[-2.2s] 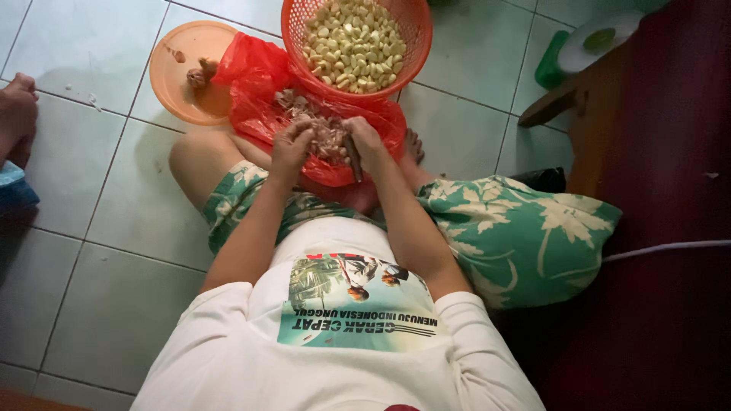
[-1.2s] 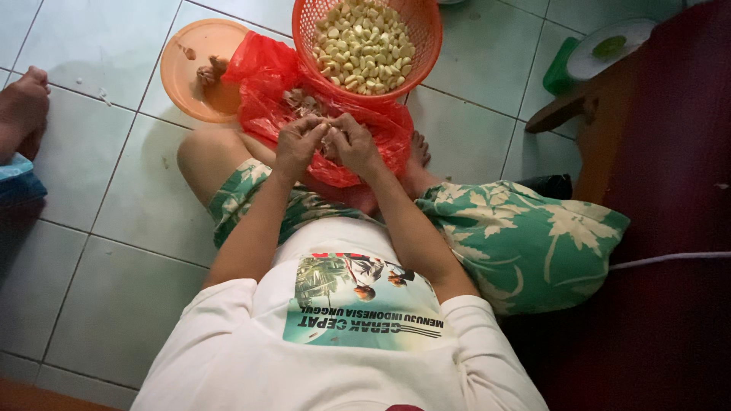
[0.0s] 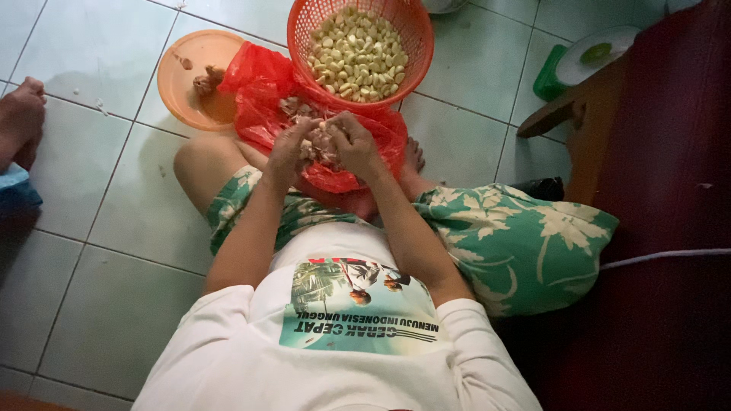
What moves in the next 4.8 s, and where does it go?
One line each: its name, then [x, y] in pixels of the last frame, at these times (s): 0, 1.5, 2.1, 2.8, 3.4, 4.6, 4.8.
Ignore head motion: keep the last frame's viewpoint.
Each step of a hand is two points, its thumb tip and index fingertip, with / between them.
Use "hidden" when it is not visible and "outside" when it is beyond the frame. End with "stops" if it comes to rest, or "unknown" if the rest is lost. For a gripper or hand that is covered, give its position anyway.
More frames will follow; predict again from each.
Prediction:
small dark-handled knife: hidden [364, 180] [357, 176] [359, 176] [359, 175] [361, 172] [362, 164]
left hand: [313, 120]/[319, 123] [318, 132]/[318, 116] [328, 137]/[326, 120] [330, 131]/[330, 127] [332, 135]/[331, 129] [323, 127]/[322, 119] [312, 127]/[309, 120]
right hand: [333, 127]/[325, 125] [336, 141]/[334, 130] [330, 135]/[327, 128] [336, 134]/[332, 128] [336, 134]/[333, 127] [336, 130]/[334, 122] [345, 122]/[343, 114]

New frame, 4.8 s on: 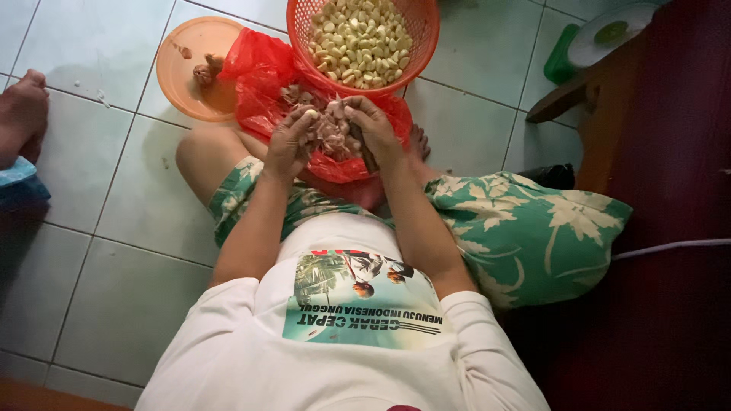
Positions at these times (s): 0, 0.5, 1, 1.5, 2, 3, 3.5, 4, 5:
small dark-handled knife: [364, 152] [363, 154] [362, 156] [361, 158] [340, 127] [338, 125] [342, 121] [361, 157] [341, 124]
cluster of garlic cloves: hidden hidden [314, 104] [323, 120] [322, 126] [329, 120] [327, 116] [327, 112] [326, 119]
left hand: [313, 115]/[310, 107] [320, 44]/[325, 65] [314, 118]/[318, 81] [320, 118]/[320, 104] [316, 110]/[329, 128] [331, 110]/[336, 118] [323, 105]/[336, 107] [323, 107]/[328, 97] [317, 110]/[324, 102]
right hand: [346, 109]/[344, 100] [328, 147]/[331, 148] [336, 124]/[343, 123] [330, 119]/[330, 103] [319, 127]/[322, 118] [333, 124]/[332, 122] [334, 113]/[329, 104] [335, 116]/[333, 106] [318, 127]/[323, 107]

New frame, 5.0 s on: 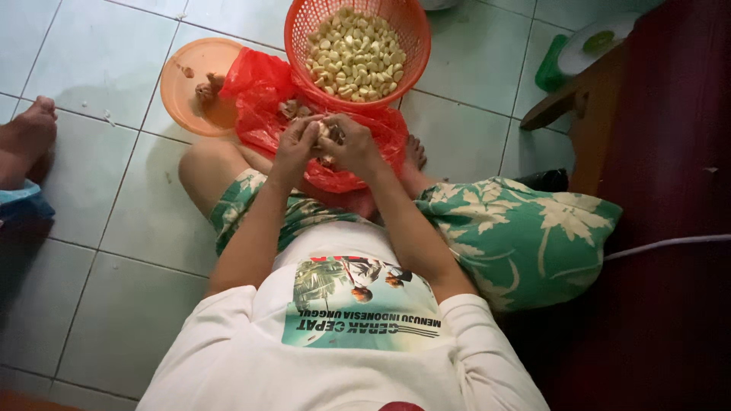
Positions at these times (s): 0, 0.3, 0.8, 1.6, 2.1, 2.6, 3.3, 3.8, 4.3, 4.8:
small dark-handled knife: [337, 135] [338, 135] [340, 132] [348, 134] [366, 165] [362, 164] [357, 164] [358, 169] [370, 174] [369, 169]
cluster of garlic cloves: [323, 130] [323, 131] [329, 130] [333, 133] [334, 135] [328, 136] [329, 120] [324, 129] [316, 142] [301, 142]
left hand: [314, 122]/[320, 114] [315, 123]/[320, 114] [324, 123]/[327, 106] [322, 127]/[327, 114] [324, 128]/[331, 120] [323, 128]/[329, 124] [331, 131]/[329, 119] [325, 127]/[322, 122] [319, 135]/[318, 135] [289, 126]/[300, 122]
right hand: [315, 139]/[319, 119] [315, 140]/[321, 119] [329, 139]/[325, 119] [330, 130]/[328, 122] [343, 134]/[332, 118] [335, 124]/[330, 128] [336, 115]/[336, 114] [325, 130]/[325, 126] [327, 145]/[325, 145] [333, 145]/[329, 145]

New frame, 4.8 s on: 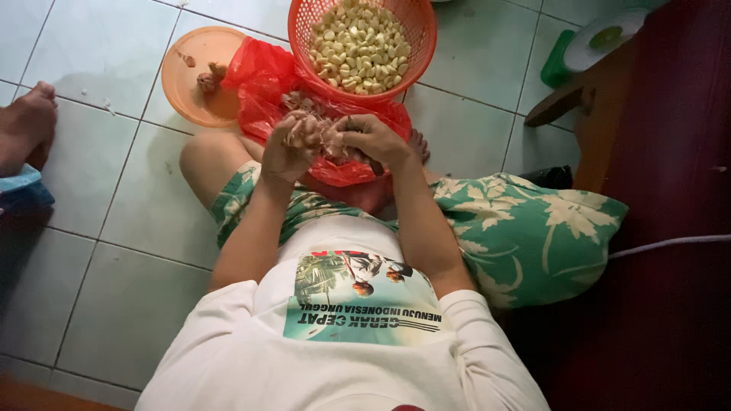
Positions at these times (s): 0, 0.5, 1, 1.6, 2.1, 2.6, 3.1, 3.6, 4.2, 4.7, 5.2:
cluster of garlic cloves: [304, 134] [307, 136] [321, 140] [318, 124] [322, 122] [327, 124] [327, 121] [323, 118] [325, 122] stops
left hand: [292, 117]/[303, 114] [294, 117]/[307, 109] [323, 125]/[323, 123] [327, 120]/[322, 114] [328, 120]/[327, 115] [330, 126]/[332, 122] [330, 127]/[328, 115] stops
right hand: [337, 137]/[333, 138] [336, 126]/[337, 120] [338, 117]/[339, 119] [336, 119]/[333, 107] [330, 121]/[325, 116] [334, 122]/[331, 126] [333, 119]/[329, 124] [351, 110]/[347, 108] [334, 130]/[332, 123] stops

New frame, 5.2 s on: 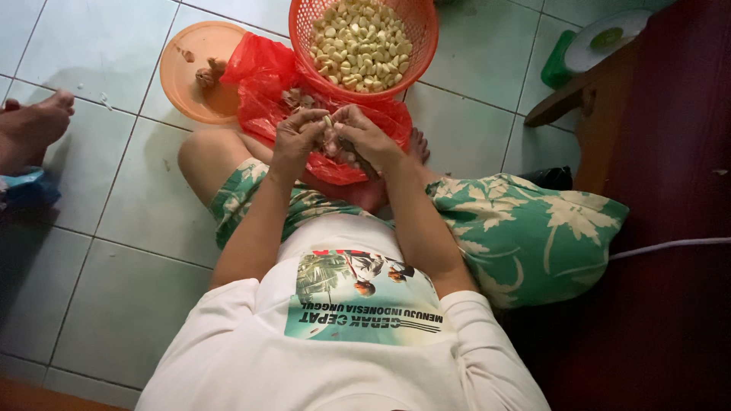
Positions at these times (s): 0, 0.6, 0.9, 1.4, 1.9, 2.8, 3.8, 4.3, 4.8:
small dark-handled knife: [367, 167] [365, 167] [365, 164] [364, 164] [365, 158] [365, 159] [371, 147] [362, 152] [359, 154]
cluster of garlic cloves: [328, 120] [325, 122] [326, 121] [325, 121] [327, 117] [318, 121] [343, 97] [339, 102] [334, 105]
left hand: [327, 121]/[328, 110] [329, 123]/[325, 112] [323, 122]/[321, 111] [325, 123]/[321, 114] [328, 120]/[324, 112] [323, 120]/[331, 113] [336, 103]/[339, 89] [342, 105]/[340, 96] [335, 111]/[328, 98]
right hand: [333, 126]/[331, 118] [333, 127]/[330, 119] [336, 122]/[333, 115] [335, 125]/[334, 120] [338, 120]/[336, 116] [339, 121]/[337, 115] [357, 99]/[355, 94] [345, 105]/[343, 101] [340, 109]/[339, 100]

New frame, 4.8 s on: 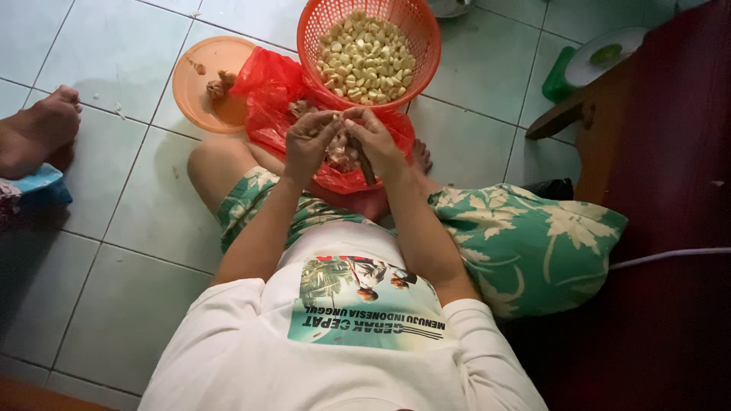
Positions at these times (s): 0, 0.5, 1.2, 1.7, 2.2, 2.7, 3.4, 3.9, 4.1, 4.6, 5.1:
left hand: [341, 123]/[335, 110] [337, 125]/[340, 119] [338, 125]/[339, 124] [337, 126]/[341, 129] [340, 126]/[340, 120] [341, 128]/[342, 118] [333, 122]/[335, 121] [336, 129]/[338, 127] [337, 124]/[335, 123] [333, 134]/[335, 126] [347, 46]/[351, 55]
right hand: [347, 121]/[345, 112] [343, 130]/[342, 120] [345, 130]/[343, 122] [346, 130]/[344, 122] [344, 132]/[342, 124] [346, 131]/[345, 124] [345, 128]/[345, 117] [345, 134]/[345, 127] [345, 132]/[344, 127] [358, 117]/[359, 111] [343, 149]/[344, 146]

